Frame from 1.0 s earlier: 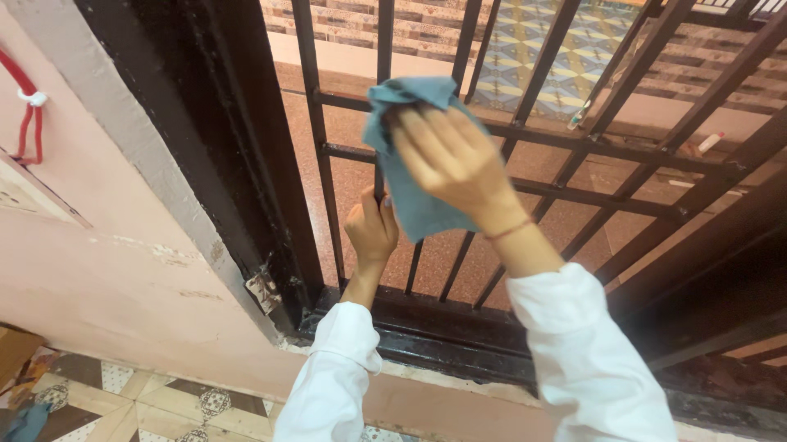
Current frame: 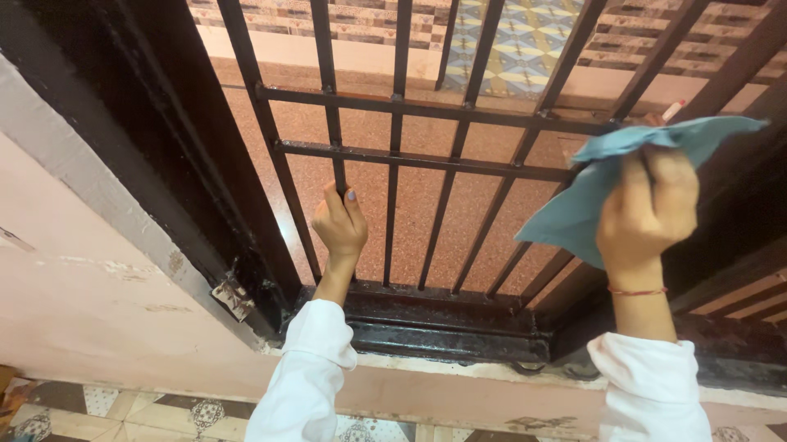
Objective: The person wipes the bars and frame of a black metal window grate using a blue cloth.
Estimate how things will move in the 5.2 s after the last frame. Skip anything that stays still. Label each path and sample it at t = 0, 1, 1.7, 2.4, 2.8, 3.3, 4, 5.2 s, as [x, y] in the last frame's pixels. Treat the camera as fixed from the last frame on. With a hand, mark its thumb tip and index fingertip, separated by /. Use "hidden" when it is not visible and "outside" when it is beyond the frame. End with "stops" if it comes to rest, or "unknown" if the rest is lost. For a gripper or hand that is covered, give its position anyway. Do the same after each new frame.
blue cloth: [603, 184] [320, 130] [541, 168] [630, 178] [569, 164] [359, 139] [271, 122] [294, 151]
left hand: [350, 188]/[346, 184] [362, 194]/[354, 187] [353, 190]/[348, 186] [352, 189]/[349, 184] [354, 189]/[350, 184] [368, 199]/[350, 186] [369, 200]/[355, 180] [363, 195]/[338, 163]
right hand: [635, 170]/[633, 145] [290, 119]/[271, 87] [531, 143]/[529, 131] [652, 147]/[634, 140] [565, 135]/[562, 132] [340, 120]/[335, 101] [221, 127]/[272, 86] [284, 127]/[282, 93]

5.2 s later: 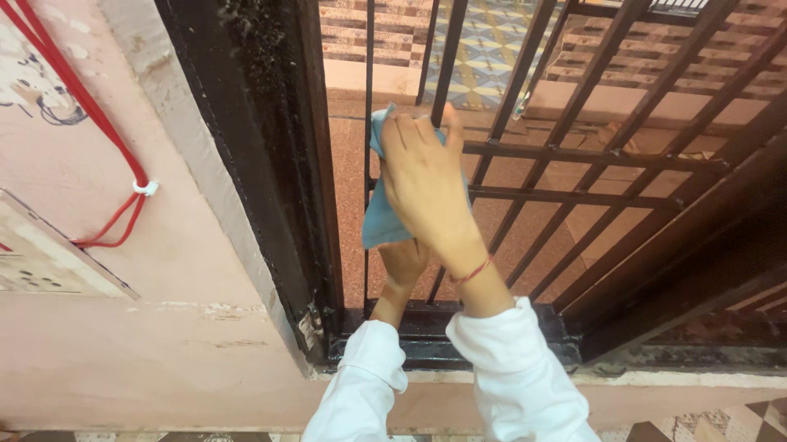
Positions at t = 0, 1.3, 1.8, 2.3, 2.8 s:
blue cloth: [396, 182] [464, 261] [451, 150] [423, 177] [454, 181]
left hand: [430, 215]/[400, 185] [418, 218]/[409, 209] [418, 220]/[412, 209] [416, 224]/[414, 217] [419, 227]/[408, 216]
right hand: [384, 160]/[387, 129] [495, 249]/[481, 233] [458, 175]/[459, 108] [413, 114]/[446, 148] [418, 167]/[450, 135]

